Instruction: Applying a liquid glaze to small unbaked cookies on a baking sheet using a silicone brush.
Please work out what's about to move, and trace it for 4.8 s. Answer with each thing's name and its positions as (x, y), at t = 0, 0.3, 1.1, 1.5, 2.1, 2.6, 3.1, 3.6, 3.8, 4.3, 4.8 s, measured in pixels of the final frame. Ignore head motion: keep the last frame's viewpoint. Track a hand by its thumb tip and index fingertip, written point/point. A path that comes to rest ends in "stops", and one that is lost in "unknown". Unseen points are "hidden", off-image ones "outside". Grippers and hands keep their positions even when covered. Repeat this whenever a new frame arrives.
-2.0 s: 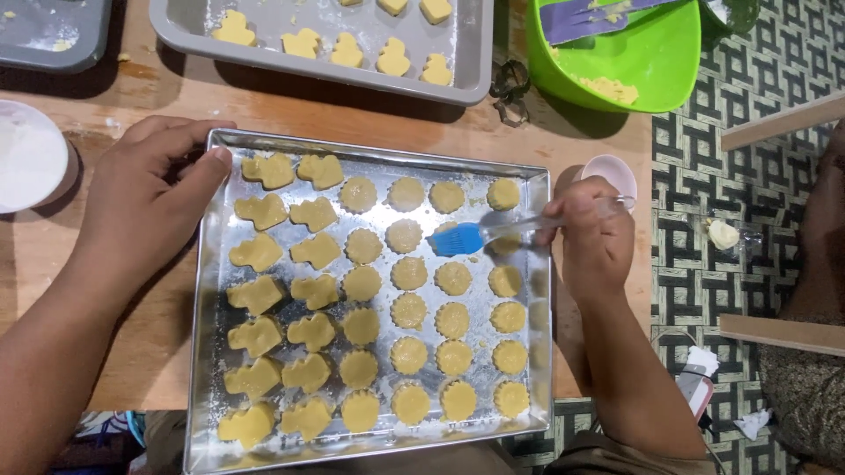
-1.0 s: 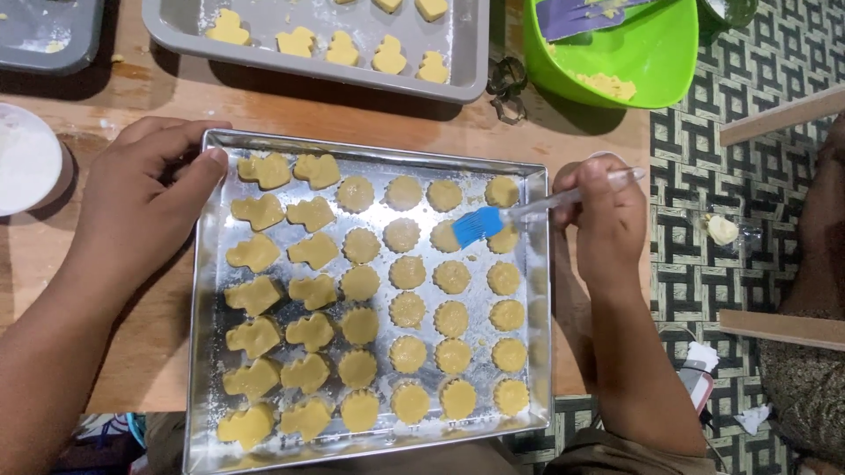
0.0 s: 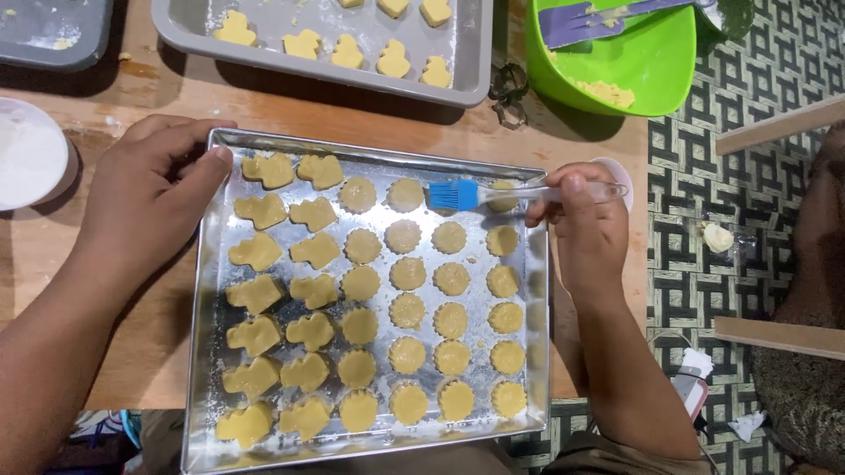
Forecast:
blue silicone brush with clear handle: (528, 194) (568, 186) (712, 183) (687, 178) (685, 178) (705, 176) (709, 179) (706, 179) (710, 179) (713, 176) (705, 176)
right hand: (572, 176)/(553, 183) (618, 167)/(601, 179) (784, 156)/(728, 172) (748, 142)/(697, 170) (745, 141)/(694, 168) (760, 149)/(711, 166) (752, 151)/(711, 170) (747, 150)/(708, 168) (752, 152)/(718, 166) (761, 153)/(721, 163) (749, 145)/(721, 159)

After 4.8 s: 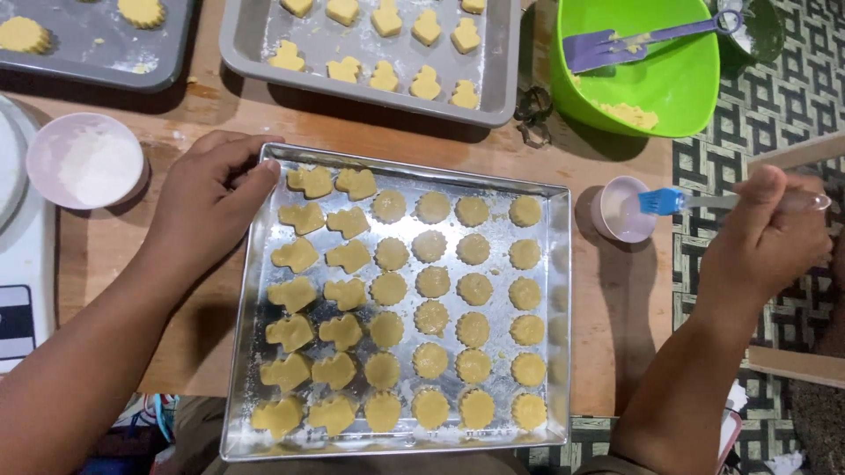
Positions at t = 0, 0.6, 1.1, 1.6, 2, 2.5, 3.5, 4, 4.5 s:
blue silicone brush with clear handle: (731, 202) (734, 199) (711, 200) (716, 203) (750, 207) (746, 203) (741, 208) (573, 197) (564, 195)
right hand: (776, 172)/(748, 185) (782, 171)/(742, 186) (742, 214)/(762, 198) (780, 191)/(748, 200) (827, 188)/(769, 200) (809, 180)/(755, 195) (844, 217)/(791, 204) (649, 166)/(610, 181) (622, 159)/(596, 178)

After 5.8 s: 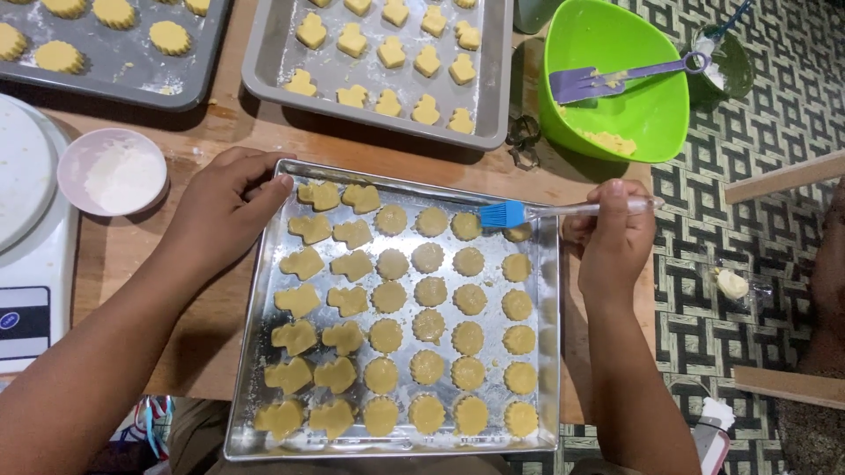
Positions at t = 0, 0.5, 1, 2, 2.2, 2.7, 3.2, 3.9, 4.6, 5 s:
blue silicone brush with clear handle: (568, 208) (569, 211) (550, 219) (563, 214) (540, 217) (534, 217) (538, 220) (537, 218) (584, 207) (714, 168)
right hand: (620, 182)/(594, 196) (624, 188)/(598, 198) (596, 193)/(572, 207) (617, 186)/(589, 198) (578, 186)/(561, 201) (569, 190)/(555, 205) (583, 191)/(563, 205) (574, 190)/(558, 204) (625, 180)/(612, 197) (783, 191)/(757, 183)

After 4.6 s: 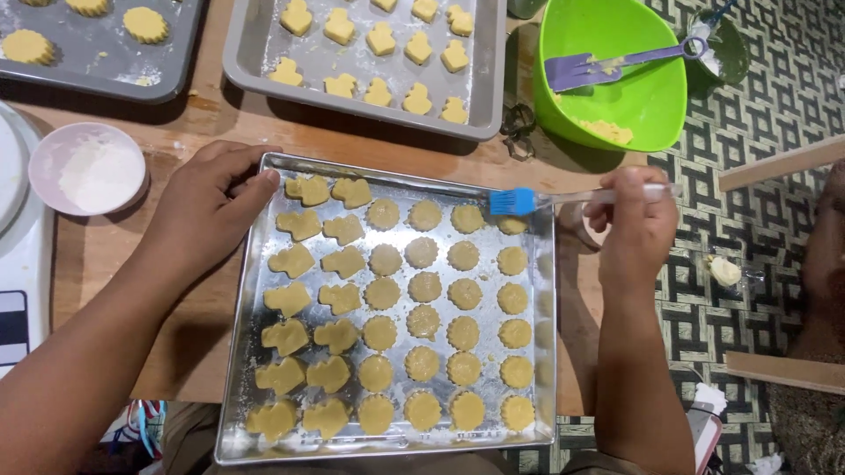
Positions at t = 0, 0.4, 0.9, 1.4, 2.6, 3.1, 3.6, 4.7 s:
blue silicone brush with clear handle: (581, 197) (714, 156) (733, 201) (672, 185) (696, 185) (700, 195) (636, 306) (569, 356)
shiny silver baking tray of cookies: (396, 310) (395, 311) (398, 311) (394, 313) (394, 313) (393, 308) (383, 298) (366, 294)
left hand: (269, 173)/(276, 155) (269, 173)/(278, 154) (270, 172)/(281, 153) (269, 174)/(280, 151) (269, 176)/(279, 152) (267, 172)/(282, 156) (254, 163)/(262, 180) (253, 155)/(261, 163)
right hand: (622, 169)/(609, 186) (784, 179)/(756, 171) (806, 189)/(810, 180) (701, 156)/(673, 176) (710, 164)/(694, 176) (764, 173)/(727, 185) (658, 269)/(640, 294) (570, 344)/(554, 351)

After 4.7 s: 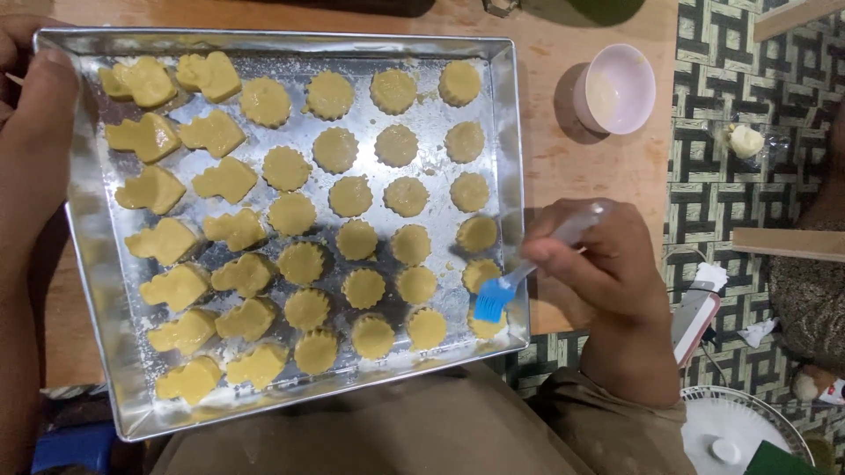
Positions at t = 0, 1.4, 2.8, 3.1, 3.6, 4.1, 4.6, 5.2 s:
blue silicone brush with clear handle: (537, 261) (558, 254) (554, 245) (534, 279) (539, 259) (555, 254) (614, 232) (613, 239)
left hand: (58, 43)/(82, 57) (54, 47)/(78, 47) (52, 45)/(77, 64) (54, 46)/(78, 58) (53, 48)/(81, 43) (54, 48)/(82, 48) (57, 49)/(84, 42) (60, 50)/(94, 41)
right hand: (537, 247)/(520, 256) (556, 235)/(549, 251) (560, 214)/(555, 253) (532, 264)/(524, 275) (535, 244)/(523, 249) (548, 233)/(541, 250) (724, 232)/(665, 239) (719, 204)/(667, 229)

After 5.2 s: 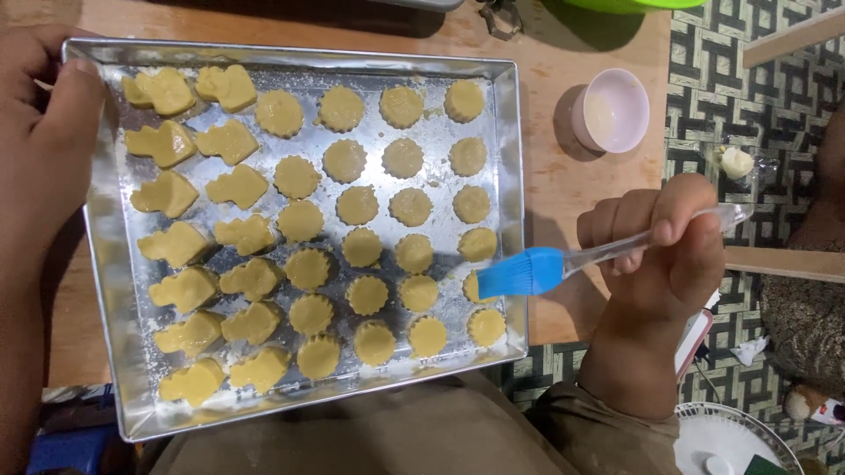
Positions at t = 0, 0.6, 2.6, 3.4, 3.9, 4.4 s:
blue silicone brush with clear handle: (610, 251) (557, 274) (680, 127) (687, 132) (668, 125) (678, 125)
left hand: (86, 58)/(118, 50) (78, 58)/(104, 50) (82, 64)/(110, 75) (81, 61)/(101, 57) (83, 60)/(101, 61) (80, 61)/(103, 66)
right hand: (708, 220)/(661, 242) (575, 240)/(546, 272) (697, 134)/(671, 124) (701, 142)/(676, 128) (677, 135)/(662, 121) (686, 135)/(670, 121)

